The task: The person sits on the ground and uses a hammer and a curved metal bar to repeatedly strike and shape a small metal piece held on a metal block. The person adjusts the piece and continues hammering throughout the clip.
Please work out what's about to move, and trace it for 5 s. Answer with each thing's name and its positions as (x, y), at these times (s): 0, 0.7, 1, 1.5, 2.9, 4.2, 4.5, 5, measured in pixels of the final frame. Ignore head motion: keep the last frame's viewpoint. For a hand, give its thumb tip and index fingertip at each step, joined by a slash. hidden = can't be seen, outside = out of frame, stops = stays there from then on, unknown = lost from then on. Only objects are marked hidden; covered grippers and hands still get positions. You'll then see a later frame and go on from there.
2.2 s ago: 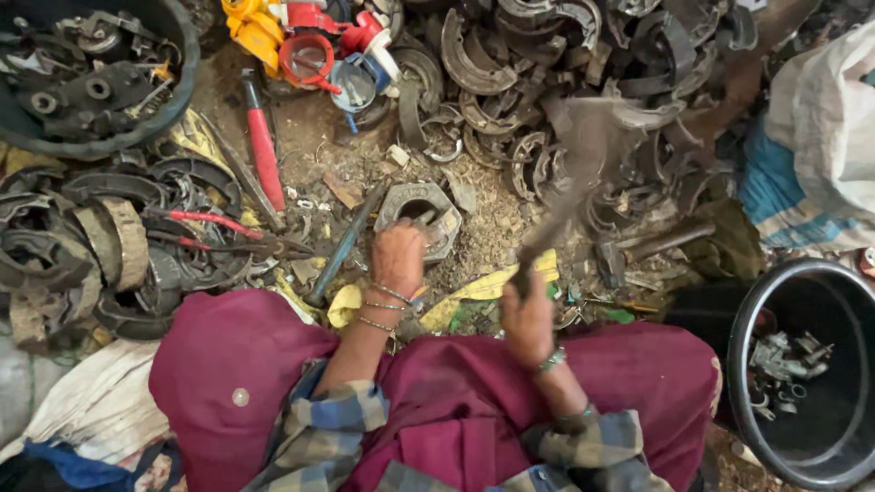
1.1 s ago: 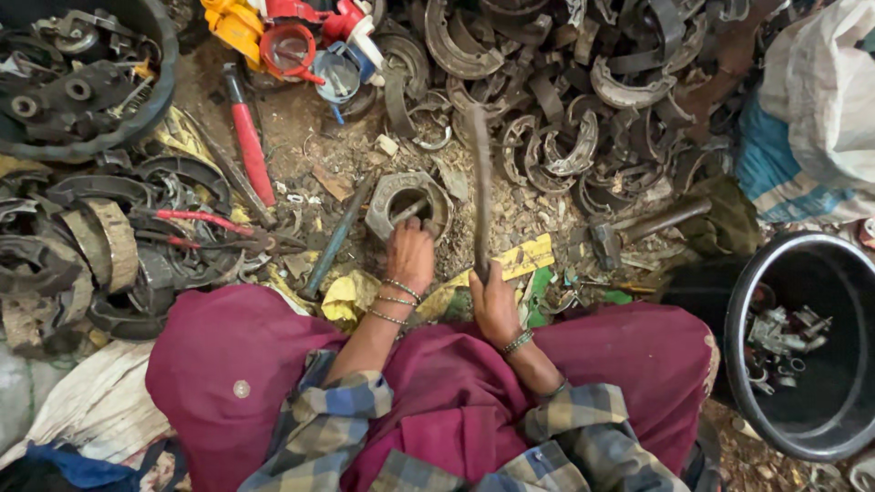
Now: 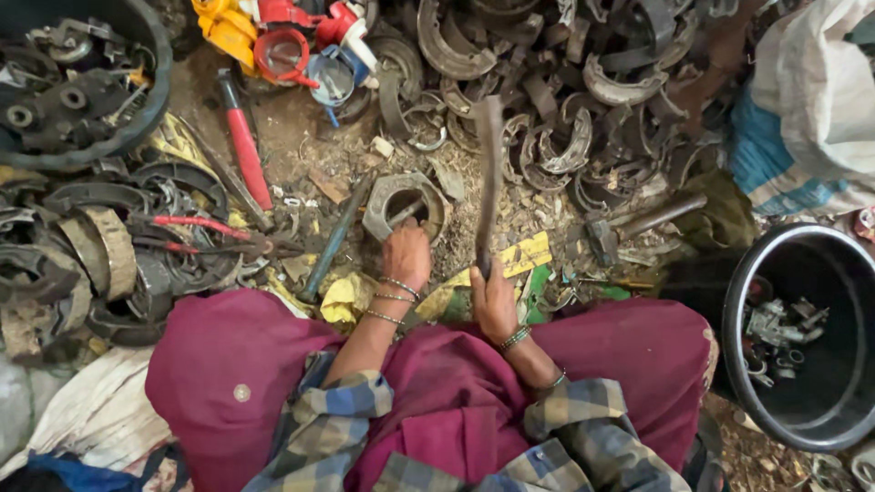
curved metal blade with dark handle: (489, 194) (468, 194) (460, 210) (469, 195) (458, 208) (585, 180) (439, 210) (448, 209)
small curved brake shoe with tan lining: (431, 200) (433, 205) (431, 207) (436, 208) (394, 199) (408, 208) stops
left hand: (419, 240)/(419, 242) (428, 246)/(428, 247) (432, 249)/(430, 251) (428, 250)/(428, 243) (366, 202)/(365, 209) (393, 225)/(381, 221) (387, 219)/(382, 218) (384, 214)/(382, 219)
right hand: (473, 276)/(483, 267) (467, 268)/(476, 268) (465, 269)/(477, 266) (468, 272)/(478, 269) (460, 271)/(474, 258) (487, 284)/(493, 273) (453, 293)/(467, 277) (458, 289)/(471, 274)

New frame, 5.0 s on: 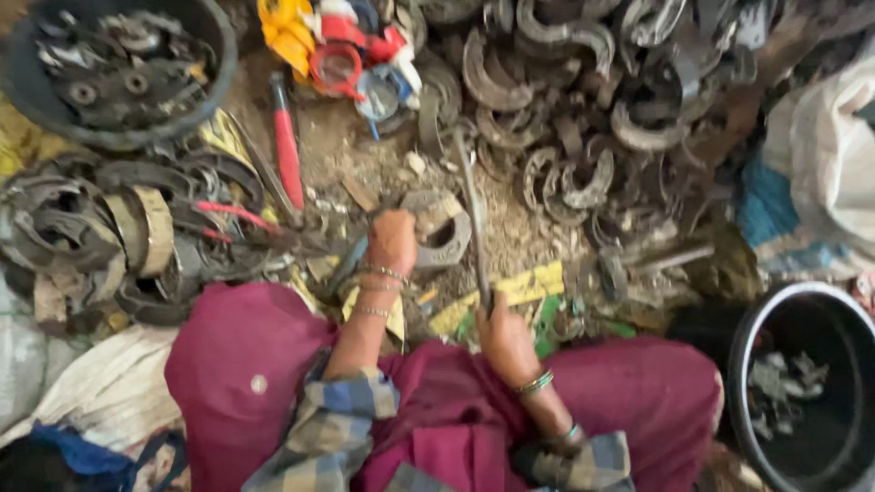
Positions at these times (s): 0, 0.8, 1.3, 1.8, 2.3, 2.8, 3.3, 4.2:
curved metal blade with dark handle: (476, 223) (551, 190) (597, 193) (624, 201) (459, 206) (503, 221) (471, 233) (527, 192)
small curved brake shoe with tan lining: (432, 217) (435, 225) (439, 240) (437, 239) (435, 232) (446, 241) (450, 258) (461, 243)
left hand: (411, 220)/(407, 225) (417, 236)/(415, 227) (414, 240)/(415, 241) (410, 235)/(409, 240) (431, 254)/(415, 219) (439, 210)/(430, 234) (453, 230)/(437, 253) (455, 219)/(437, 245)
right hand: (478, 302)/(492, 289) (502, 291)/(515, 285) (517, 286)/(522, 279) (526, 289)/(527, 284) (476, 308)/(488, 305) (489, 298)/(494, 298) (475, 305)/(488, 300) (502, 282)/(510, 280)

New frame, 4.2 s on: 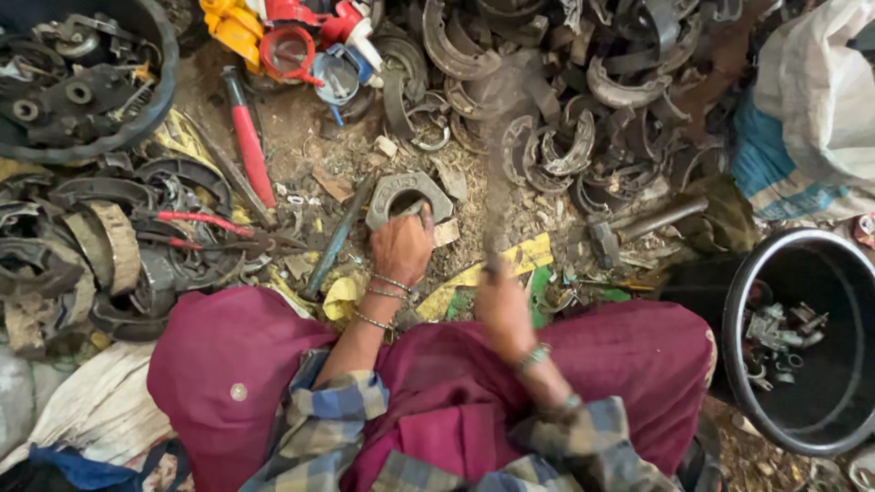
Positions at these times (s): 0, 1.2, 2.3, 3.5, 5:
curved metal blade with dark handle: (500, 178) (523, 138) (675, 164) (448, 185) (449, 188)
right hand: (482, 271)/(491, 268) (500, 263)/(508, 259) (517, 274)/(525, 267) (475, 269)/(484, 266) (463, 263)/(478, 260)

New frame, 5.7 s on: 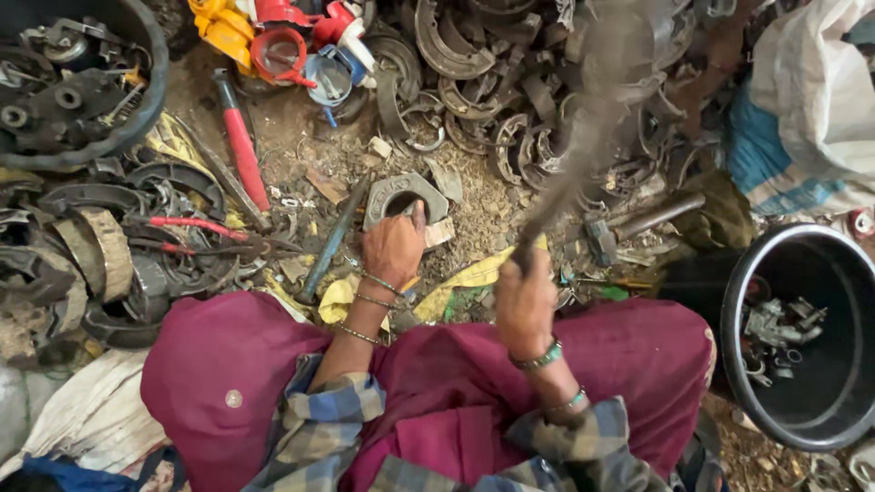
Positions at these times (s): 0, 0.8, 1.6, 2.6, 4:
curved metal blade with dark handle: (581, 150) (462, 212) (519, 198) (510, 199) (521, 195)
small curved brake shoe with tan lining: (435, 234) (432, 235) (419, 228) (397, 206) (401, 201)
left hand: (421, 206)/(407, 238) (419, 205)/(407, 238) (422, 221)/(401, 225) (416, 209)/(399, 188) (403, 204)/(392, 192)
right hand: (509, 268)/(514, 265) (466, 273)/(478, 271) (479, 249)/(498, 247) (474, 280)/(479, 272) (481, 273)/(490, 265)

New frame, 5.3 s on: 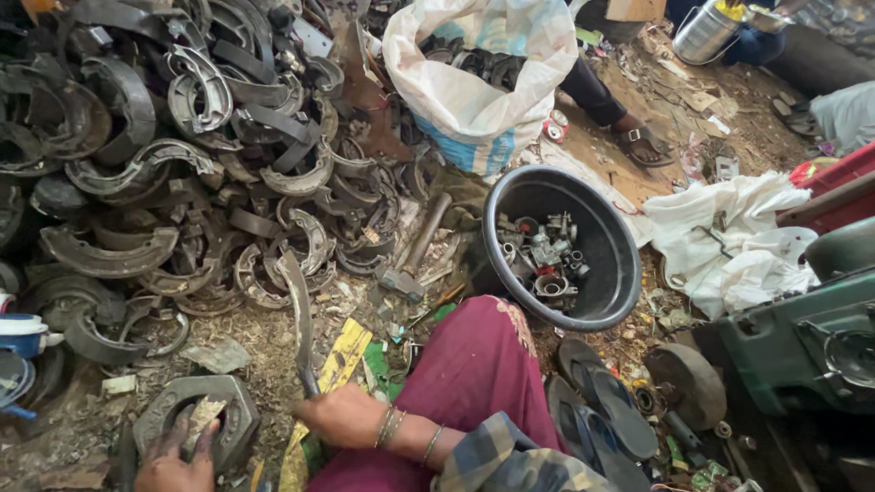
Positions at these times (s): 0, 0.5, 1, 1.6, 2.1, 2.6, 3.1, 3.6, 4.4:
curved metal blade with dark handle: (302, 325) (301, 326) (302, 325) (320, 343) (257, 387) (270, 354) (276, 350) (320, 317) (250, 336)
small curved brake shoe with tan lining: (201, 421) (199, 424) (197, 418) (194, 425) (198, 427) (218, 434) (225, 431) stops
left hand: (213, 426)/(180, 420) (215, 427)/(180, 417) (205, 439)/(173, 420) (189, 452)/(172, 437) (187, 452)/(176, 456) (223, 456)/(200, 455) (215, 460)/(214, 462) (222, 455)/(218, 461) (200, 466)/(209, 465)
right hand: (308, 423)/(304, 415) (309, 425)/(310, 418) (313, 416)/(343, 401) (334, 401)/(332, 407) (320, 448)/(318, 413) (305, 434)/(309, 420) (310, 458)/(315, 439) (323, 430)/(331, 423) (332, 418)/(339, 411)

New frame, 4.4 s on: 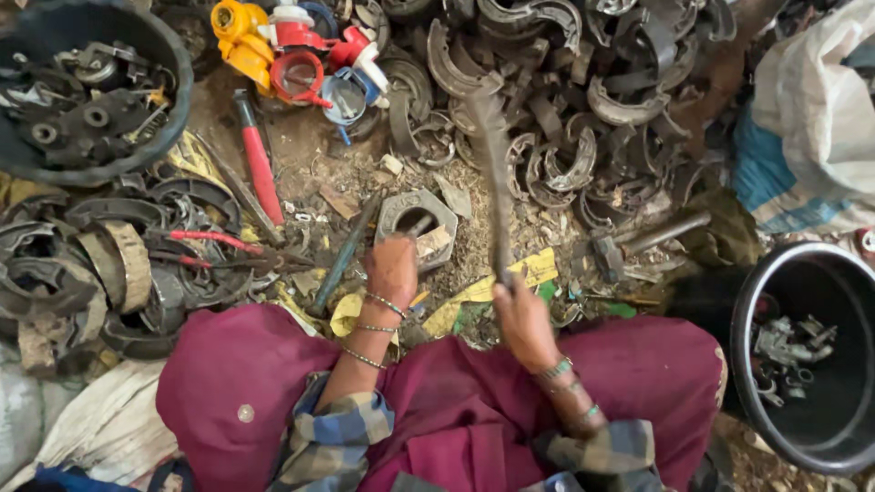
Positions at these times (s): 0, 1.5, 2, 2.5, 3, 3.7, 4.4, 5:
curved metal blade with dark handle: (498, 191) (547, 186) (617, 176) (566, 206) (635, 214) (462, 234) (553, 162) (666, 189)
left hand: (405, 248)/(406, 253) (415, 254)/(414, 258) (421, 257)/(420, 260) (421, 257)/(421, 260) (417, 258)/(413, 262) (413, 254)/(412, 259) (412, 259)/(410, 261) (411, 250)/(409, 256)
right hand: (504, 297)/(508, 297) (523, 309)/(527, 292) (533, 297)/(538, 291) (526, 303)/(529, 291) (535, 299)/(536, 292) (482, 295)/(492, 292) (529, 280)/(535, 287) (533, 287)/(536, 281)

